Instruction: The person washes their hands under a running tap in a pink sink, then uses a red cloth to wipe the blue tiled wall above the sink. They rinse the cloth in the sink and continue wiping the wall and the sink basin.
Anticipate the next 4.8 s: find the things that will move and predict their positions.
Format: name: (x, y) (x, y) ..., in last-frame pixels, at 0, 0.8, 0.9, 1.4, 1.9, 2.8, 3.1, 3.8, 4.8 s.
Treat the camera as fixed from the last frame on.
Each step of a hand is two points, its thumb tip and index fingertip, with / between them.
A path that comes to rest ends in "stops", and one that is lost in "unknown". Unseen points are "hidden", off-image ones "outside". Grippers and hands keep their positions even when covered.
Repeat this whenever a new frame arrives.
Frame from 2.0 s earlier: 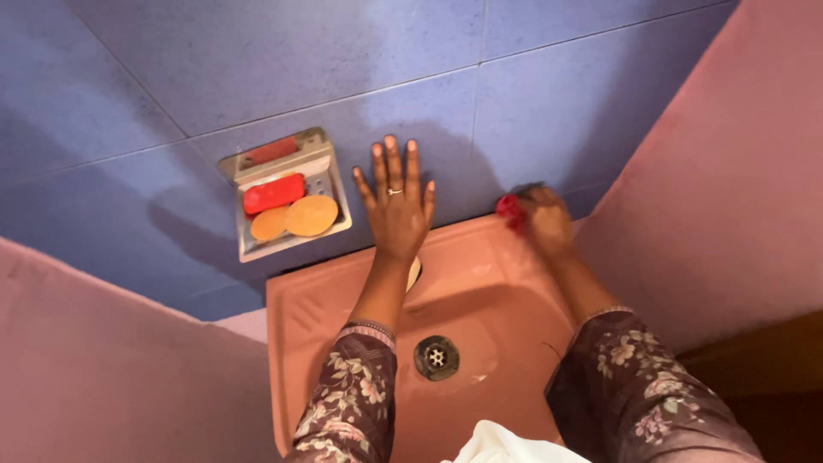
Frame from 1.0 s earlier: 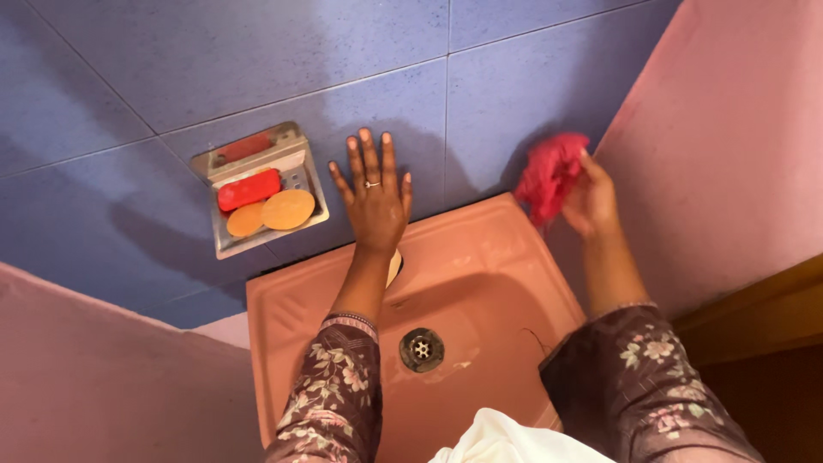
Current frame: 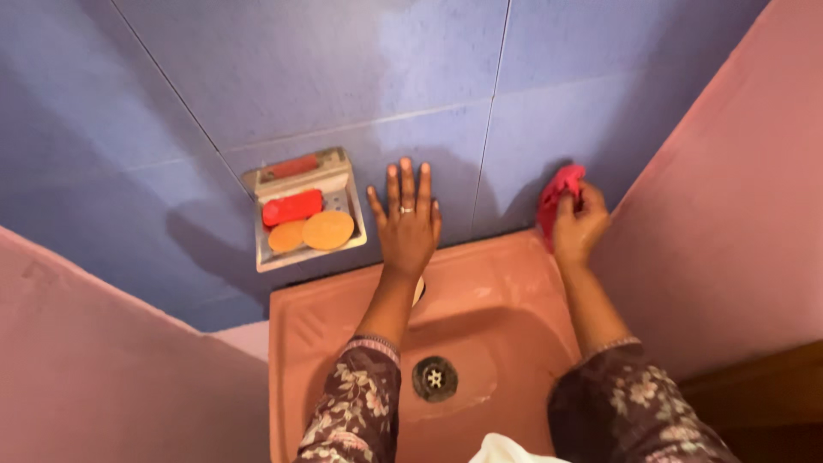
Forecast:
red cloth: (559, 199) outside (453, 16) (477, 131) (370, 33) outside (626, 52) (354, 200) (276, 278)
left hand: (434, 202)/(423, 167) (429, 204)/(418, 167) (429, 205)/(418, 170) (430, 211)/(423, 175) (431, 208)/(423, 172) (426, 205)/(418, 170) (439, 211)/(431, 171) (263, 247)/(293, 223) (248, 243)/(295, 231)
right hand: (563, 193)/(569, 182) (428, 17)/outside (394, 61)/(411, 7) (445, 155)/(451, 131) (337, 76)/outside outside (531, 90)/(534, 52) (360, 203)/(335, 187) (238, 311)/(237, 263)

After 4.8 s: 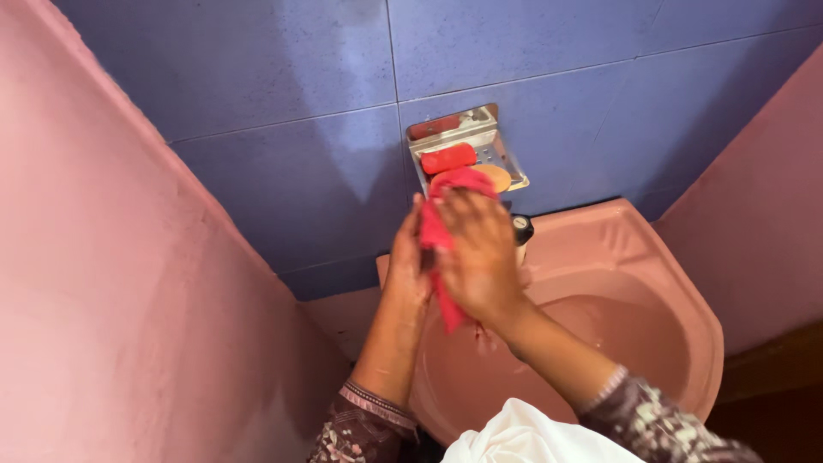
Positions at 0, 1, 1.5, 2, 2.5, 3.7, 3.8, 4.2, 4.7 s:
red cloth: (450, 225) (469, 302) (570, 163) (479, 193) (401, 220) (642, 187) (694, 169) (657, 256) (650, 270)
left hand: (410, 198)/(442, 193) (457, 271)/(456, 278) (419, 286)/(433, 289) (394, 292)/(411, 296) (409, 297)/(425, 301) (518, 293)/(531, 297) (535, 287)/(546, 293) (664, 258)/(639, 217) (619, 226)/(633, 221)
right hand: (445, 242)/(447, 199) (489, 256)/(482, 248) (574, 121)/(594, 99) (446, 178)/(463, 181) (365, 255)/(345, 231) (617, 198)/(589, 186) (657, 185)/(635, 165) (696, 226)/(676, 204) (728, 247)/(695, 230)

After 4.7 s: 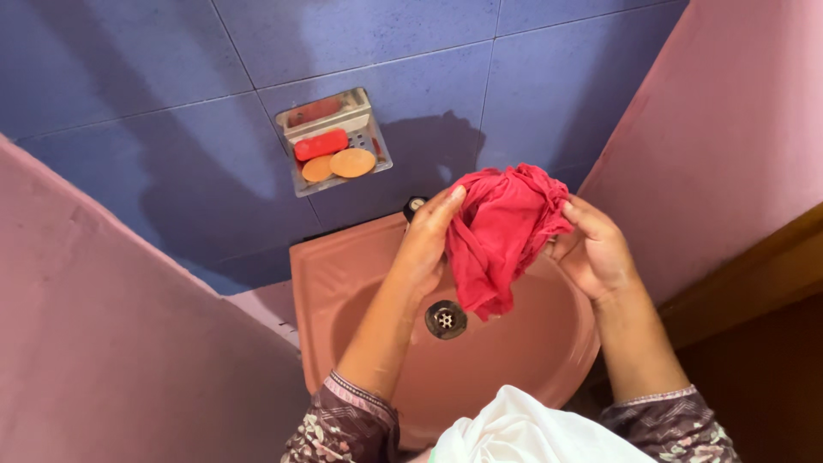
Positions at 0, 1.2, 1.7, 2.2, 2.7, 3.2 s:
red cloth: (502, 231) (490, 32) outside outside outside outside
left hand: (459, 192)/(480, 186) (356, 142)/(364, 132) (317, 128)/(333, 124) (254, 93)/(257, 71) (181, 104)/(183, 80) (214, 107)/(186, 61)
right hand: (569, 203)/(545, 188) outside outside (237, 21)/outside (92, 52)/outside (194, 52)/outside

